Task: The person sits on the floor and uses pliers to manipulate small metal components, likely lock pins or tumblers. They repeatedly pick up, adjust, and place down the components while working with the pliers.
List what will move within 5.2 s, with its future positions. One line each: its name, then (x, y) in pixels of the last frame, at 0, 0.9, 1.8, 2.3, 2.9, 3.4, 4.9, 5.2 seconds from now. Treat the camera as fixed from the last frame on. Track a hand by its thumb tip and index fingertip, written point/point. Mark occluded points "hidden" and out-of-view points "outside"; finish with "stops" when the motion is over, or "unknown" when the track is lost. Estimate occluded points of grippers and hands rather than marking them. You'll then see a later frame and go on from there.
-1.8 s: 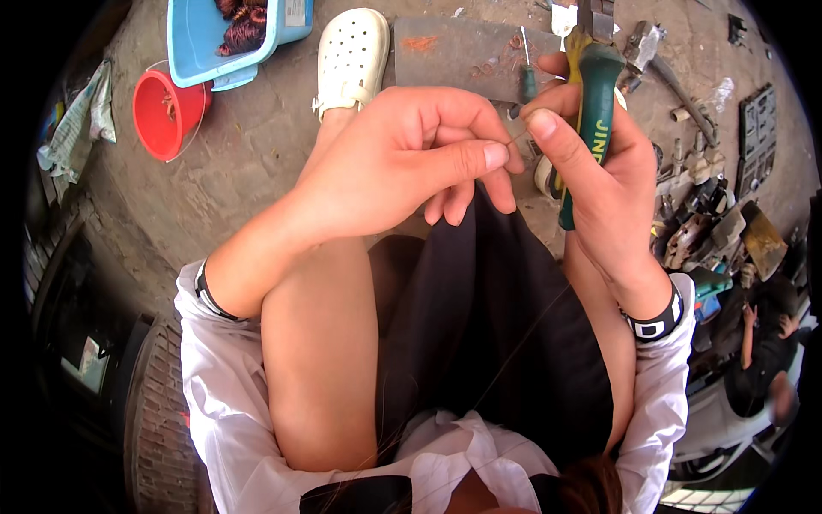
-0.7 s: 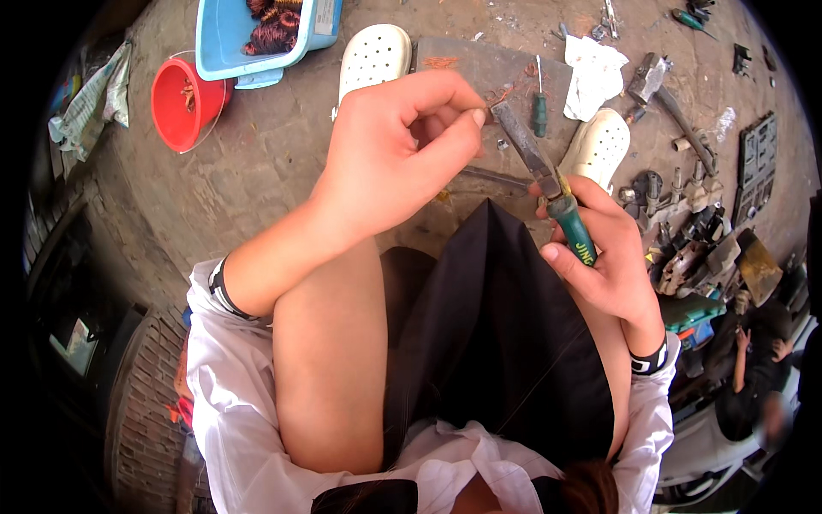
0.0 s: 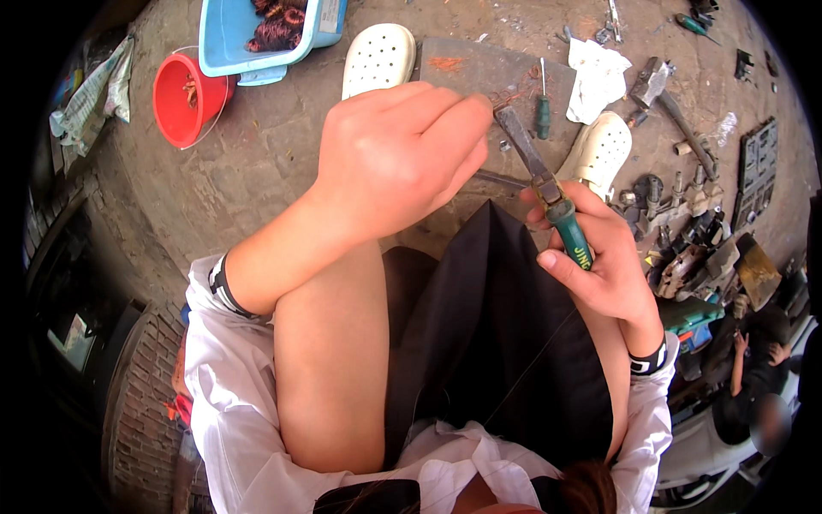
green and yellow pliers: (554, 197) (556, 202) (560, 215) (611, 158) (617, 130) (675, 139) (642, 133) (642, 134)
thin copper wire piece: (496, 109) (486, 142) (501, 154) (509, 147) (555, 186) hidden (558, 162) (559, 164)
left hand: (460, 119)/(480, 108) (471, 151)/(472, 165) (485, 163)/(487, 169) (495, 160)/(495, 175) (551, 193)/(547, 207) (522, 234)/(528, 235) (546, 170)/(554, 152) (543, 165)/(547, 151)
right hand: (540, 261)/(557, 247) (557, 234)/(573, 213) (550, 252)/(562, 233) (569, 206)/(563, 196) (560, 180)/(558, 171) (607, 166)/(611, 158) (570, 179)/(576, 169) (570, 181)/(574, 170)

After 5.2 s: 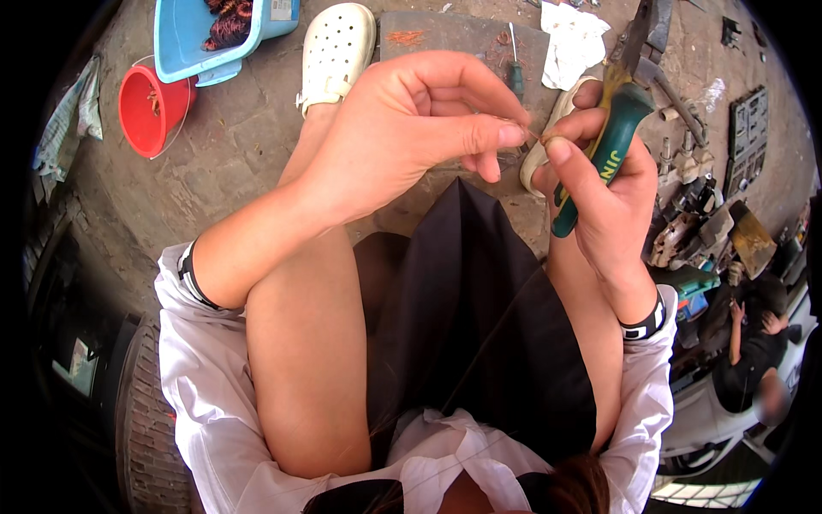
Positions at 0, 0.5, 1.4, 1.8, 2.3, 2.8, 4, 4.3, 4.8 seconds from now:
green and yellow pliers: (624, 95) (609, 89) (530, 147) (520, 140) (528, 144) (537, 150) (530, 155) stops
thin copper wire piece: (530, 132) (526, 134) (464, 59) (459, 58) (466, 57) (467, 61) (461, 65) stops
left hand: (510, 134)/(514, 118) (516, 130)/(524, 125) (447, 72)/(460, 53) (437, 68)/(446, 53) (446, 65)/(450, 55) (446, 73)/(447, 60) (443, 79)/(448, 70) (449, 74)/(452, 66) (446, 78)/(447, 72)
right hand: (545, 150)/(549, 138) (531, 153)/(531, 141) (524, 201)/(540, 185) (517, 190)/(530, 173) (524, 193)/(535, 190) (524, 213)/(537, 219) (522, 204)/(535, 208) (522, 213)/(531, 215) (525, 200)/(540, 195)

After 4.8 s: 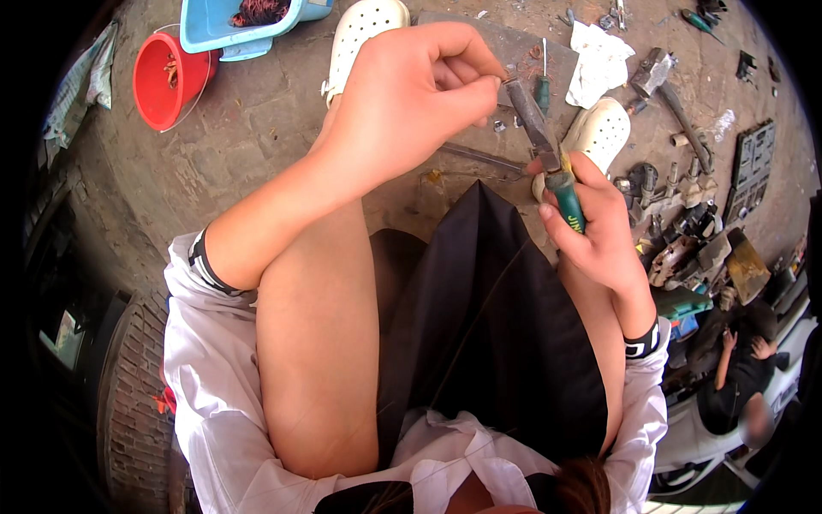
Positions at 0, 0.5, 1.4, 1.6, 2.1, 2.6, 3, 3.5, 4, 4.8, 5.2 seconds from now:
green and yellow pliers: (555, 168) (556, 170) (560, 159) (553, 171) (623, 184) (559, 175) (562, 193) (554, 191) (602, 160) (591, 94) (606, 91)
thin copper wire piece: (509, 81) (510, 84) (488, 109) (481, 129) (491, 120) (502, 110) (502, 112) (501, 118) (502, 113) (530, 143) (536, 140)
left hand: (491, 86)/(491, 80) (499, 89)/(496, 84) (473, 111)/(473, 110) (467, 130)/(464, 131) (411, 102)/(411, 101) (477, 114)/(476, 108) (469, 105)/(482, 97) (469, 117)/(476, 112) (475, 112)/(474, 111) (510, 140)/(513, 140) (500, 150)/(515, 133)
right hand: (546, 212)/(560, 209) (542, 215)/(561, 207) (572, 198)/(585, 184) (572, 212)/(579, 195) (615, 212)/(620, 199) (565, 218)/(574, 200) (564, 244)/(554, 232) (560, 233)/(557, 236) (578, 206)/(574, 196) (547, 145)/(547, 141) (556, 143)/(559, 144)

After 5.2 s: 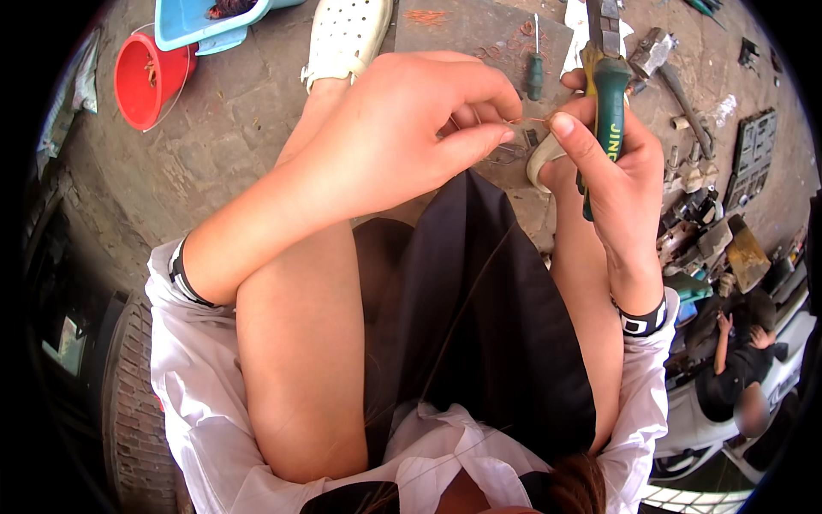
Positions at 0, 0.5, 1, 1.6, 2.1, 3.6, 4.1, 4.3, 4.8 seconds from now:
green and yellow pliers: (606, 68) (603, 69) (595, 70) (589, 67) (578, 149) (618, 142) (594, 58) (612, 59) (600, 57)
thin copper wire piece: (530, 121) (530, 124) (529, 123) (533, 129) (500, 92) (469, 60) (524, 108) (527, 113) (524, 128)
left hand: (491, 132)/(507, 113) (496, 119)/(500, 113) (502, 123)/(517, 108) (503, 125)/(509, 119) (479, 93)/(482, 76) (450, 65)/(453, 64) (503, 114)/(504, 105) (506, 130)/(502, 123) (520, 132)/(511, 138)
right hand: (553, 123)/(556, 125) (549, 128)/(555, 130) (550, 128)/(553, 134) (547, 131)/(546, 132) (578, 208)/(558, 187) (594, 191)/(582, 171) (529, 130)/(531, 114) (539, 125)/(543, 112) (533, 137)/(533, 119)

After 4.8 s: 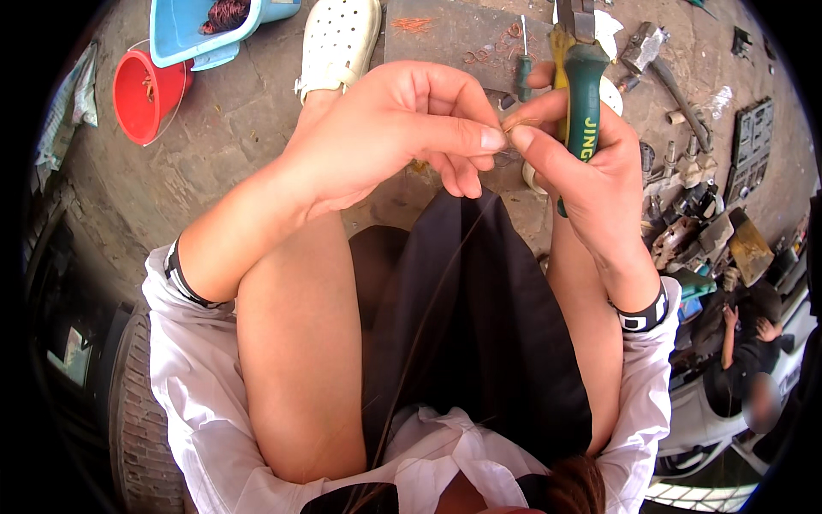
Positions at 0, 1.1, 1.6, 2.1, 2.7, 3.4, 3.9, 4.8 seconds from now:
green and yellow pliers: (579, 54) (573, 52) (563, 50) (573, 53) (585, 53) (563, 50) (554, 59) (546, 56)
thin copper wire piece: (506, 131) (504, 133) (526, 148) (504, 121) (514, 128) (510, 137) stops
left hand: (500, 135)/(493, 141) (496, 133)/(491, 141) (506, 153)/(500, 161) (504, 132)/(494, 142) (503, 130)/(494, 132) (495, 139)/(501, 147) (492, 143)/(500, 154) (476, 138)/(488, 133)
right hand: (516, 139)/(515, 121) (519, 136)/(515, 121) (527, 128)/(521, 111) (528, 136)/(518, 116) (533, 129)/(531, 116) (524, 143)/(526, 125) stops

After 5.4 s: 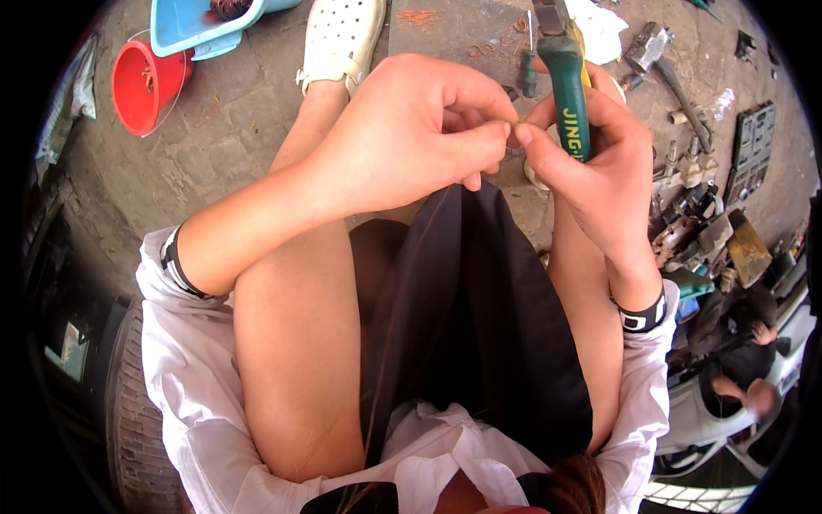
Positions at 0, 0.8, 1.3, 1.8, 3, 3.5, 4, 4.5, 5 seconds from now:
green and yellow pliers: (560, 48) (542, 58) (556, 55) (562, 52) (575, 46) (574, 45) (597, 45) (609, 47) (619, 49)
thin copper wire piece: (515, 125) (515, 126) (514, 123) (516, 122) (519, 123) (519, 121) (526, 113) (539, 109) (539, 108)
left hand: (504, 136)/(515, 137) (503, 126)/(506, 152) (506, 118)/(504, 148) (506, 114)/(507, 147) (504, 126)/(513, 142) (489, 128)/(515, 133) (502, 117)/(521, 129) (517, 118)/(527, 129) (503, 112)/(522, 119)
right hand: (533, 133)/(537, 120) (527, 128)/(532, 102) (527, 129)/(534, 107) (532, 131)/(535, 111) (531, 133)/(534, 126) (528, 129)/(535, 120) (546, 120)/(554, 116) (558, 115)/(564, 103) (564, 111)/(569, 105)

